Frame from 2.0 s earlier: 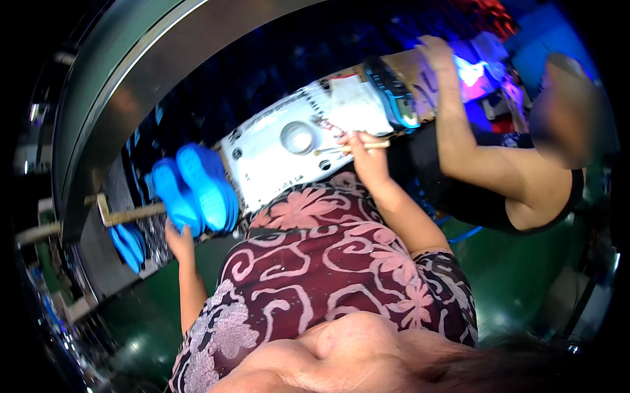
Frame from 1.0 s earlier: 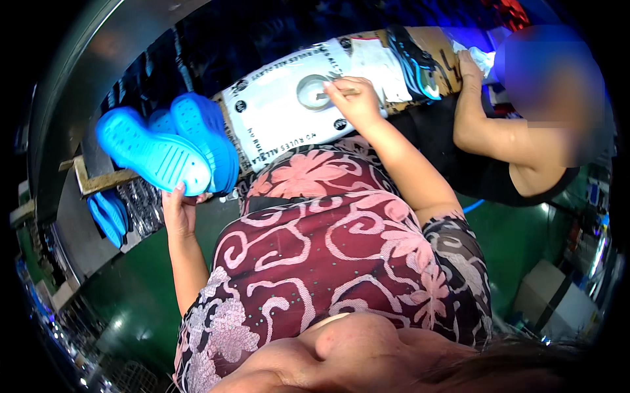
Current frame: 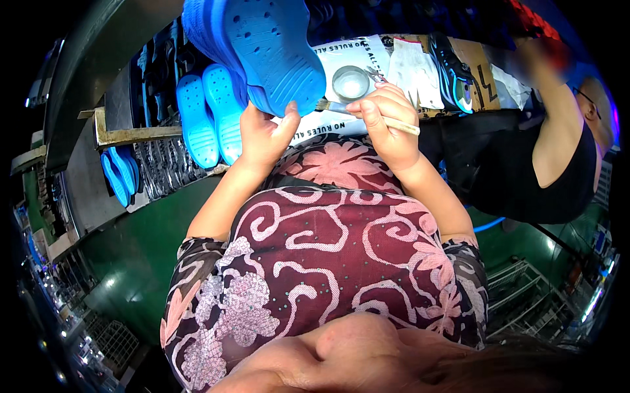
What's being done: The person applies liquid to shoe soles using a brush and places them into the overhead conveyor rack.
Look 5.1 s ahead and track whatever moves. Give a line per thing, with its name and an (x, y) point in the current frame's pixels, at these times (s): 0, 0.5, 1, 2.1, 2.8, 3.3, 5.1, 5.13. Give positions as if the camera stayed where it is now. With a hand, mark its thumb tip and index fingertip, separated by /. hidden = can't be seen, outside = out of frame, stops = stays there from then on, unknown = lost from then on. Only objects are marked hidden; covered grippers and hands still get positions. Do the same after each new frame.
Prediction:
wooden-handled brush: (369, 116) (369, 114) (373, 120) (412, 106) (441, 107) (454, 120) (405, 107) (403, 104)
blue shoe sole: (264, 54) (276, 56) (277, 69) (241, 58) (241, 56) (295, 39) (409, 65) (409, 65)
left hand: (293, 106)/(283, 87) (294, 113)/(290, 96) (295, 113)/(296, 98) (293, 104)/(289, 88) (284, 101)/(271, 84) (314, 103)/(310, 87) (201, 134)/(203, 131) (202, 135)/(207, 131)
right hand: (365, 102)/(359, 110) (359, 101)/(360, 110) (362, 108)/(361, 114) (430, 90)/(408, 94) (454, 103)/(460, 95) (469, 115)/(462, 97) (411, 92)/(394, 97) (407, 89)/(391, 95)

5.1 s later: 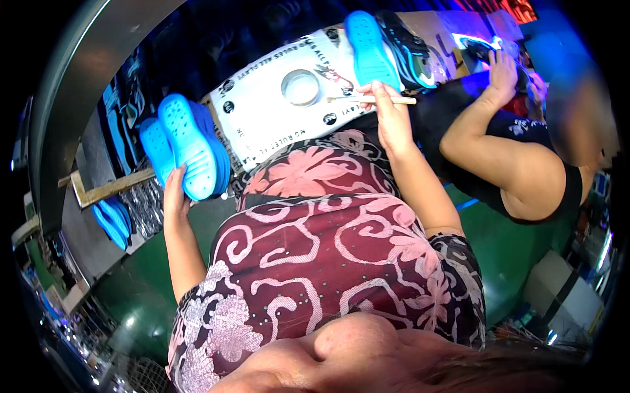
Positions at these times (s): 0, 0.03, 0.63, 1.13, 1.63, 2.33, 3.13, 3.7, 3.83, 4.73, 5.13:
wooden-handled brush: (372, 99) (370, 97) (327, 84) (342, 82) (307, 126) (306, 124) (304, 134) (320, 130) (336, 121) (377, 118) (369, 114)
blue shoe sole: (189, 145) (189, 146) (183, 140) (170, 113) (182, 98) (186, 103) (190, 115) (208, 125) (190, 116) hidden hidden
left hand: (181, 167)/(182, 163) (182, 167)/(186, 161) (213, 168)/(207, 153) (222, 138)/(207, 127) (242, 128)/(220, 110) (243, 131)/(226, 117) (248, 129)/(240, 116) stops
right hand: (374, 83)/(359, 91) (370, 81)/(355, 89) (313, 78)/(318, 83) (338, 67)/(330, 78) (297, 116)/(298, 121) (292, 116)/(300, 120) (288, 127)/(298, 130) (302, 119)/(308, 123) (326, 105)/(323, 115) (381, 101)/(364, 110) (374, 98)/(358, 107)

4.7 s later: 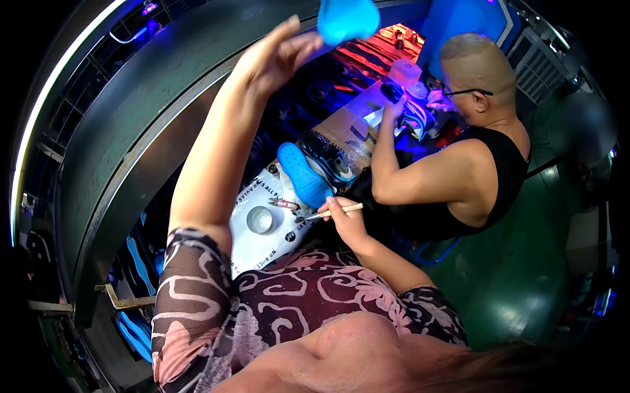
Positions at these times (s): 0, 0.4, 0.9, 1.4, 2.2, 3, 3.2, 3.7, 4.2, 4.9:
wooden-handled brush: (331, 212) (326, 212) (304, 214) (299, 219) (283, 238) (280, 239) (280, 243) (279, 239) (300, 226) (324, 219)
blue shoe sole: (190, 280) (190, 280) (177, 295) (181, 290) (195, 232) (202, 237) (204, 239) (202, 245) (185, 243) (352, 14)
left hand: (292, 32)/(303, 38) (237, 166)/(238, 153) (191, 316)/(177, 314) (186, 311)/(187, 311) (236, 258)/(228, 249) (240, 262)/(234, 254) (243, 261)/(236, 254) (241, 259)/(232, 249) (232, 252)/(220, 236) (299, 20)/(309, 27)
right hand: (328, 199)/(321, 211) (324, 199)/(317, 210) (300, 204)/(296, 216) (298, 203)/(295, 216) (272, 231)/(277, 239) (267, 235)/(275, 240) (267, 241)/(275, 242) (268, 236)/(274, 241) (293, 216)/(294, 226) (322, 206)/(316, 219)

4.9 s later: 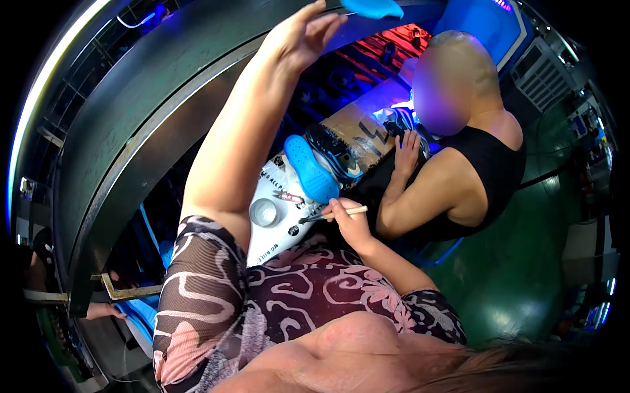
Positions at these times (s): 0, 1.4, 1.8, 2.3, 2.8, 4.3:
wooden-handled brush: (335, 214) (286, 206) (292, 199) (293, 215) (267, 242) (265, 243)
blue shoe sole: hidden (206, 276) (205, 273) (186, 226) (185, 223) (178, 251)
left hand: (320, 12)/(329, 20) (201, 299)/(191, 292) (202, 290)/(208, 284) (220, 253)/(207, 243) (224, 252)/(207, 240) (225, 256)/(213, 240)
right hand: (333, 201)/(327, 213) (278, 205)/(282, 205) (283, 196)/(285, 199) (292, 202)/(282, 213) (257, 238)/(261, 242) (250, 238)/(257, 242)

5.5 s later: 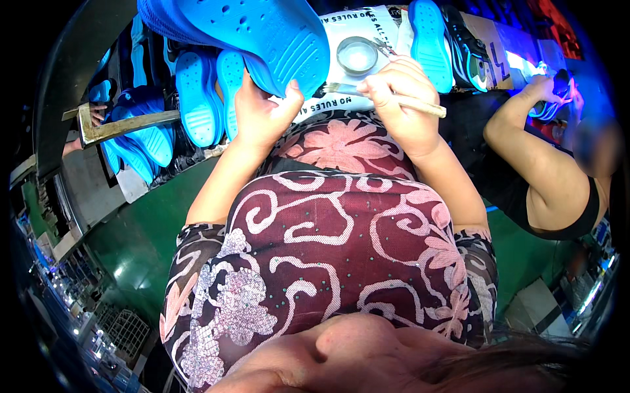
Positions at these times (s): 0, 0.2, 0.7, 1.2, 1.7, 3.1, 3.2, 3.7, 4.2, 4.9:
wooden-handled brush: (386, 97) (378, 97) (434, 97) (440, 104) (417, 92) (378, 84) (372, 90) (369, 93) (362, 95) (359, 101)
blue shoe sole: (254, 34) (249, 34) (182, 4) hidden hidden hidden hidden hidden hidden hidden
blue shoe sole: (197, 98) (197, 98) (197, 98) (197, 98) (197, 98) (198, 46) (214, 34) (222, 36) (223, 41) (216, 55)
left hand: (295, 82)/(272, 55) (295, 84)/(274, 57) (265, 70)/(241, 32) unknown
right hand: (369, 79)/(371, 88) (362, 83)/(365, 91) (416, 77)/(409, 86) (441, 87)/(429, 94) (413, 77)/(401, 86) (373, 63)/(362, 78) (361, 70)/(355, 84) (351, 77)/(352, 88) (341, 81)/(347, 88) (339, 90)/(342, 96)

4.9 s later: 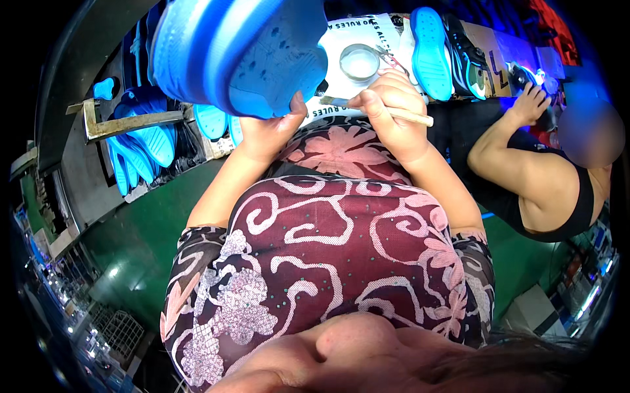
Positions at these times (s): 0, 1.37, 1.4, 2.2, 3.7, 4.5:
wooden-handled brush: (376, 109) (428, 112) (428, 111) (380, 97) (394, 95) (334, 110)
blue shoe sole: (236, 130) (236, 130) (236, 130) (236, 130) (220, 90) (179, 57)
right hand: (358, 98)/(359, 104) (432, 96)/(414, 102) (432, 95)/(414, 101) (375, 83)/(363, 93) (399, 77)/(380, 87) (315, 99)/(325, 104)

